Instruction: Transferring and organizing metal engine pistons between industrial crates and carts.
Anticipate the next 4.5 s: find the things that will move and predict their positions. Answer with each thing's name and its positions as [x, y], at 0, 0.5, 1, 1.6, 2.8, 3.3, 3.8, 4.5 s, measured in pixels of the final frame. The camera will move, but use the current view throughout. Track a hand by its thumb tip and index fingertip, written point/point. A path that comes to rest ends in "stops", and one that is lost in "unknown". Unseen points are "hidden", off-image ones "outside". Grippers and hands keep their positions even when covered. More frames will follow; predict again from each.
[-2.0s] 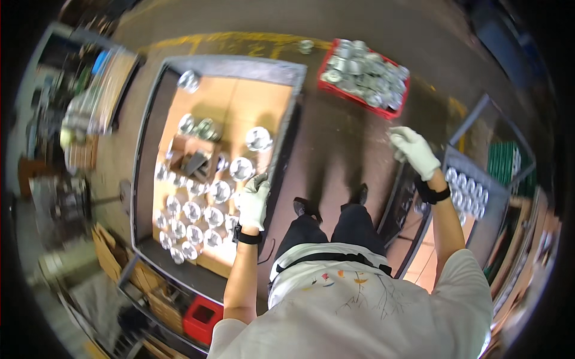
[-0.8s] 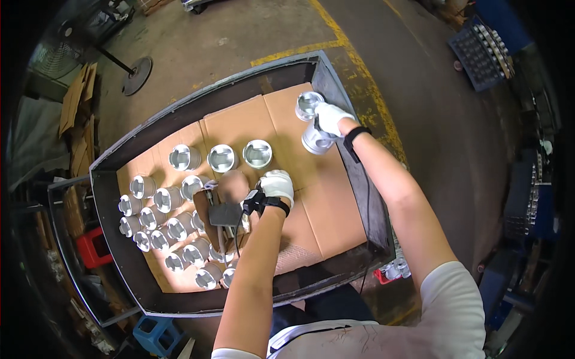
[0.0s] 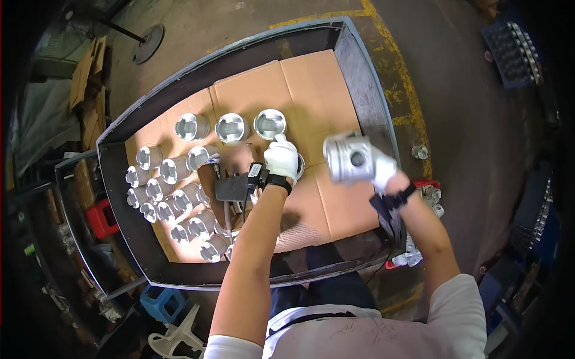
silver metal piston: [349, 160] [362, 280] outside outside [330, 346] [333, 346] [335, 347] [335, 355]
silver metal piston: [336, 146] [379, 271] outside outside [334, 358] stops
silver metal piston: [293, 165] [283, 167] [340, 314] [320, 348] outside outside outside outside
silver metal piston: [270, 124] [264, 127] [334, 256] [323, 314] [337, 348] [336, 353] [338, 358] [313, 350]
left hand: [283, 148]/[280, 149] [279, 145]/[275, 126] [329, 289]/[337, 286] [316, 331]/[320, 325] [330, 353]/[332, 347] [329, 357]/[331, 350] outside/[331, 358] outside/[316, 358]
right hand: [343, 161]/[335, 154] [348, 284]/[343, 267] outside outside [331, 351]/[331, 349] [334, 349]/[337, 349] [336, 351]/[337, 351] [310, 350]/[307, 348]

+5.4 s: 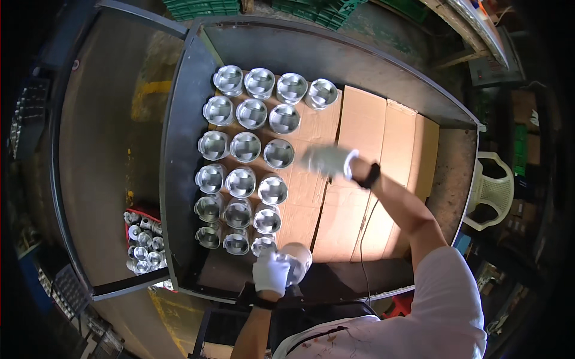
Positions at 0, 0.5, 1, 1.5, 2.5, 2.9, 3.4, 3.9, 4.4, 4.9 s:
silver metal piston: [292, 262] [321, 154] [318, 122] stops
small open cardboard box: hidden hidden hidden outside outside [219, 354] [220, 358] stops
silver metal piston: hidden hidden hidden hidden outside outside outside [289, 358] [287, 354] outside
silver metal piston: hidden hidden hidden hidden [287, 352] [287, 352] [287, 352] [287, 352] [284, 352] outside
left hand: [283, 260]/[277, 256] [303, 240]/[297, 227] [278, 274]/[273, 265] [266, 334]/[259, 326] outside [283, 358]/[284, 358] outside [289, 353]/[291, 348] [287, 350]/[286, 346] outside
right hand: [311, 167]/[308, 165] [328, 151]/[326, 152] [320, 124]/[317, 131] [292, 284]/[283, 263] outside [209, 353]/[208, 350] outside outside outside outside

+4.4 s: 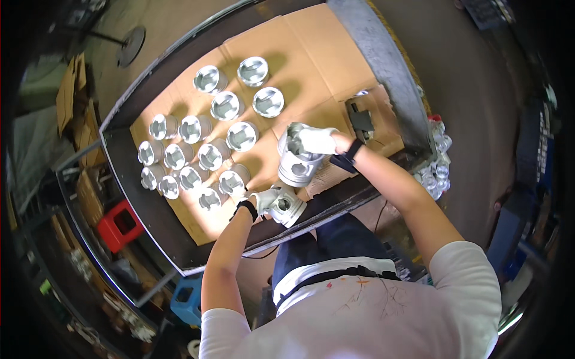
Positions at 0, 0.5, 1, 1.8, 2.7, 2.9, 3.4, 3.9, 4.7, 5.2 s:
silver metal piston: [298, 166] [370, 272] [360, 329] [358, 300] [360, 295] [363, 299] [367, 306] stops
silver metal piston: [295, 140] [396, 257] [369, 334] [363, 307] [365, 306] [368, 309] stops
silver metal piston: [287, 209] [265, 245] [339, 288] [367, 309] [373, 310] [375, 314] [357, 327] [366, 320] [363, 313] [353, 281]
silver metal piston: [281, 191] [291, 231] [346, 279] [362, 297] [368, 298] [370, 302] [368, 314] [358, 292] [363, 299] [363, 299]
left hand: [283, 198]/[288, 203] [281, 238]/[288, 230] [347, 278]/[350, 273] [369, 299]/[369, 294] [373, 302]/[373, 298] [374, 308]/[375, 304] [359, 320]/[358, 319] [367, 312]/[369, 312] [364, 312]/[367, 310] [378, 310]/[382, 306]
right hand: [303, 134]/[293, 135] [378, 272]/[380, 263] [362, 332]/[365, 328] [357, 305]/[355, 304] [361, 298]/[361, 297] [362, 299]/[361, 299] [362, 319]/[360, 316] [356, 297]/[354, 293] [361, 309]/[357, 305] [351, 282]/[351, 278]

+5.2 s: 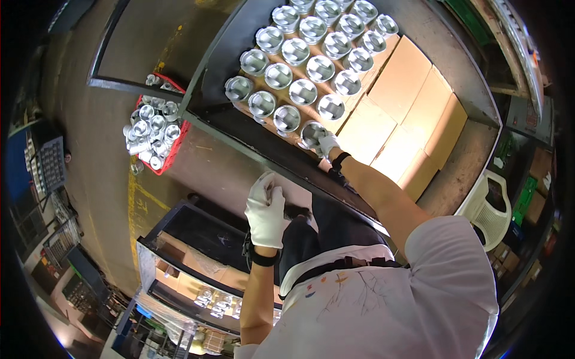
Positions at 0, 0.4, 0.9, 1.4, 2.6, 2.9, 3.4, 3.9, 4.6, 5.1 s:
silver metal piston: hidden hidden [247, 313] [256, 291] [233, 295] [234, 307] [319, 268] [374, 156] [333, 150] [335, 151]
silver metal piston: hidden hidden [222, 296] [222, 296] [223, 296] [210, 303] [302, 257] [392, 134] [348, 125] [352, 124]
silver metal piston: hidden hidden [246, 297] [246, 297] [251, 291] [247, 295] [251, 312] [255, 262] [242, 255] [245, 254]
silver metal piston: hidden hidden [242, 302] [242, 302] [245, 303] [239, 301] [242, 304] [255, 235] [246, 218] [250, 214]
left hand: [276, 189]/[270, 175] [256, 250]/[249, 241] [250, 319]/[246, 316] [279, 318]/[279, 314] [247, 295]/[247, 292] [246, 298]/[243, 293] [245, 314]/[242, 305] [240, 264]/[245, 251] [218, 252]/[227, 238] [223, 252]/[231, 236]
right hand: [317, 134]/[314, 134] [325, 134]/[327, 130] [216, 293]/[212, 284] [254, 293]/[253, 290] [224, 297]/[226, 296] [220, 307]/[219, 308] [315, 273]/[309, 265] [380, 152]/[384, 148] [337, 142]/[344, 137] [339, 131]/[342, 130]

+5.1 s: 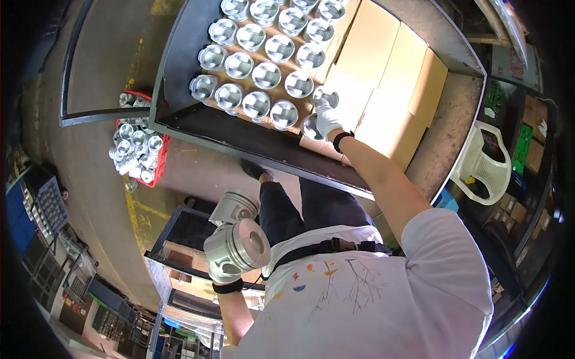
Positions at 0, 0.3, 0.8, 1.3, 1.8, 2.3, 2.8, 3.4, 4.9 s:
silver metal piston: [238, 249] [239, 251] [278, 222] [341, 163] [290, 171] [300, 150] [354, 64] [344, 50] hidden
silver metal piston: [234, 209] [234, 212] [261, 175] [338, 95] [335, 75] stops
left hand: [217, 251]/[223, 234] [219, 258]/[225, 242] [275, 218]/[275, 198] [331, 149]/[332, 136] [276, 169]/[276, 154] [291, 138]/[286, 133] [319, 114]/[308, 101] [262, 161]/[259, 152] [282, 294]/[282, 293]
right hand: [313, 107]/[316, 106] [309, 111]/[309, 111] [294, 133]/[293, 129] [349, 95]/[343, 92] [341, 80]/[338, 79] [337, 94]/[329, 92] [366, 59]/[363, 68] [349, 52]/[348, 57] [240, 300]/[235, 297]

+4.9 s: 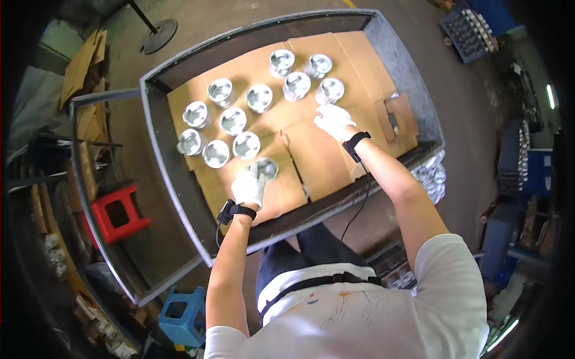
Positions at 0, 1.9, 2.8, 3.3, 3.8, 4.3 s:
silver metal piston: [330, 91] [394, 305] [368, 334] [357, 322] [369, 325] [374, 328]
silver metal piston: [296, 85] [413, 296] [373, 341] [363, 330] [374, 332] [378, 336]
silver metal piston: [265, 170] [312, 252] [404, 293] [409, 292] [409, 297] [408, 311]
silver metal piston: [246, 145] [335, 246] [405, 302] [411, 304] [410, 308] [410, 317]
left hand: [262, 175]/[257, 169] [322, 250]/[323, 247] [405, 293]/[402, 290] [407, 293]/[405, 290] [406, 296]/[404, 293] [406, 312]/[404, 309]
right hand: [320, 119]/[322, 114] [394, 301]/[398, 295] [373, 336]/[370, 335] [354, 326]/[353, 326] [374, 331]/[366, 326] [374, 328]/[373, 330]

